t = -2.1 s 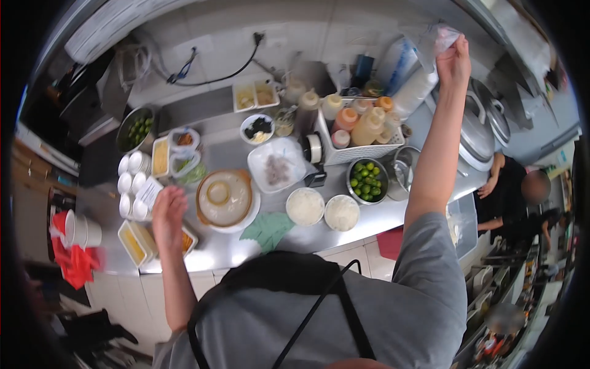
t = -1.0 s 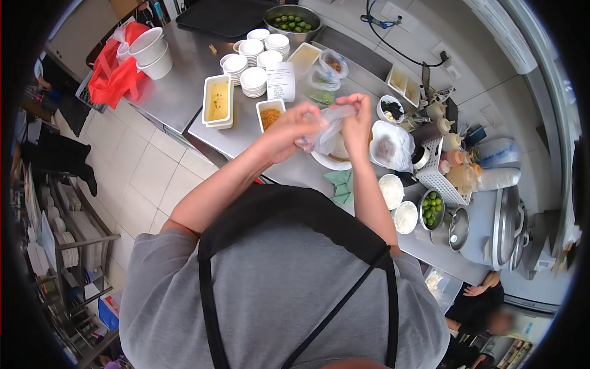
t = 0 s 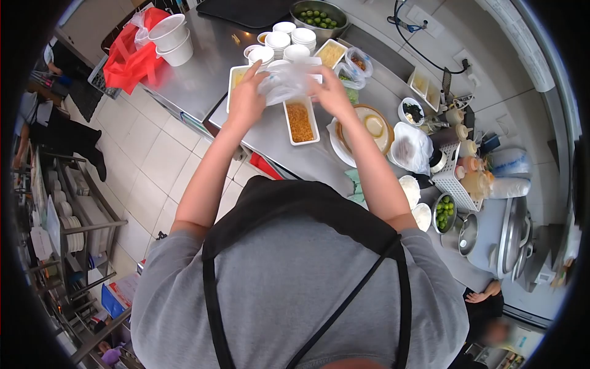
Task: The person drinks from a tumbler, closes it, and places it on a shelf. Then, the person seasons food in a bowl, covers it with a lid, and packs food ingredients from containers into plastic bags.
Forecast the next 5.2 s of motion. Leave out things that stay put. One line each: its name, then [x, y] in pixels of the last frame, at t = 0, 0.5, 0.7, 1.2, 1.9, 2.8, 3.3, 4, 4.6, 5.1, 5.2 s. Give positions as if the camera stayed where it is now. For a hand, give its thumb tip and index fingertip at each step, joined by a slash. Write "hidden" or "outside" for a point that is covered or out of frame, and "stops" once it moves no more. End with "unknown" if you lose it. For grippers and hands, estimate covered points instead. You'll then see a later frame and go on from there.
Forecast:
clear plastic bag: [288, 81] [262, 140] [274, 147] [297, 134] [297, 142] [307, 137] [306, 131] [306, 130] [302, 124] stops
white rectangular tub for fried garlic: [301, 121] [310, 123] [322, 99] [309, 104] [299, 114] [306, 107] [310, 100] [313, 97] stops
left hand: [255, 91]/[268, 76] [243, 145]/[255, 130] [261, 147]/[266, 132] [294, 132]/[292, 124] [296, 136]/[291, 128] [306, 131]/[298, 111] [306, 125]/[290, 100] [298, 115]/[288, 97] [292, 113]/[296, 98] [289, 118]/[295, 96] [290, 118]/[297, 95]
right hand: [309, 82]/[306, 74] [323, 116]/[325, 119] [334, 104]/[329, 100] [320, 109]/[320, 109] [310, 119]/[315, 113] [317, 113]/[319, 86] [320, 104]/[324, 78] [323, 106]/[325, 82] stops

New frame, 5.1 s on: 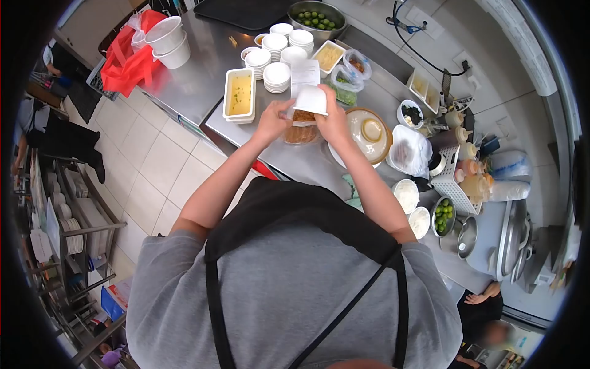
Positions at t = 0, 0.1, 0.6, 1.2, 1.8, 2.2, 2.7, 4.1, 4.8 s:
clear plastic bag: [301, 132] [300, 129] [301, 133] [299, 126] [300, 120] [300, 120] [301, 125] [296, 132] [389, 86]
white rectangular tub for fried garlic: [310, 103] [311, 102] [309, 104] [314, 104] [309, 85] [233, 92] stops
left hand: [286, 122]/[292, 100] [287, 122]/[294, 99] [287, 112]/[290, 102] [282, 120]/[286, 89] [294, 75]/[296, 63] [217, 85]/[220, 78] [292, 124]/[276, 129] [281, 125]/[277, 110] [380, 69]/[384, 61]
right hand: [319, 109]/[322, 86] [321, 107]/[325, 84] [320, 110]/[322, 87] [324, 111]/[332, 87] [317, 103]/[336, 77] [320, 104]/[325, 97] [304, 113]/[309, 110] [311, 123]/[315, 116] [404, 85]/[402, 80]

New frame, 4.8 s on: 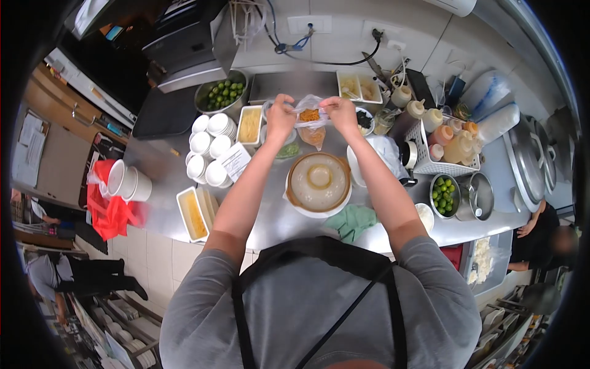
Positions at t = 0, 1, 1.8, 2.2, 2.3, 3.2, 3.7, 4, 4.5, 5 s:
white rectangular tub of minced garlic: [348, 87] [328, 88] [270, 191] [256, 187] [257, 190] [245, 208] [242, 222] [241, 228] [235, 250] [236, 236]
white plastic spoon: hidden hidden [267, 199] [257, 206] [252, 189] [245, 205] [234, 218] [241, 218] [235, 242] [236, 227]
small white sauce cup: [217, 173] [217, 173] [217, 173] [217, 173] [217, 173] [217, 173] [217, 173] [217, 173] [212, 182] [263, 224]
left hand: [291, 113]/[290, 103] [299, 130]/[294, 124] [264, 209]/[254, 176] [255, 214]/[234, 176] [255, 216]/[234, 178] [241, 221]/[245, 204] [237, 230]/[245, 223] [233, 239]/[242, 229] [228, 261]/[238, 251] [229, 247]/[237, 235]
right hand: [325, 108]/[320, 105] [343, 99]/[343, 98] [281, 210]/[272, 204] [277, 219]/[268, 216] [276, 215]/[268, 213] [258, 212]/[254, 208] [231, 204]/[231, 200] [215, 191]/[217, 189] [217, 190]/[216, 188] [275, 228]/[272, 225]

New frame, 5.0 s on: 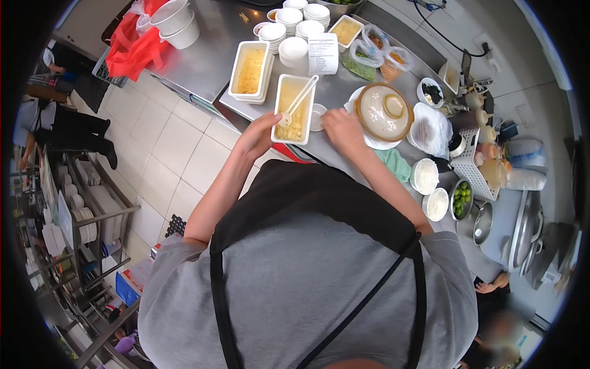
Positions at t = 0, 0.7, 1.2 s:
white rectangular tub of minced garlic: [293, 109] [326, 98] [330, 96]
white plastic spoon: [299, 100] [332, 100] [328, 107]
left hand: [280, 115]/[290, 111] [317, 103]/[317, 87] [323, 104]/[320, 79]
right hand: [329, 126]/[328, 122] [346, 108]/[346, 101] [337, 118]/[331, 107]

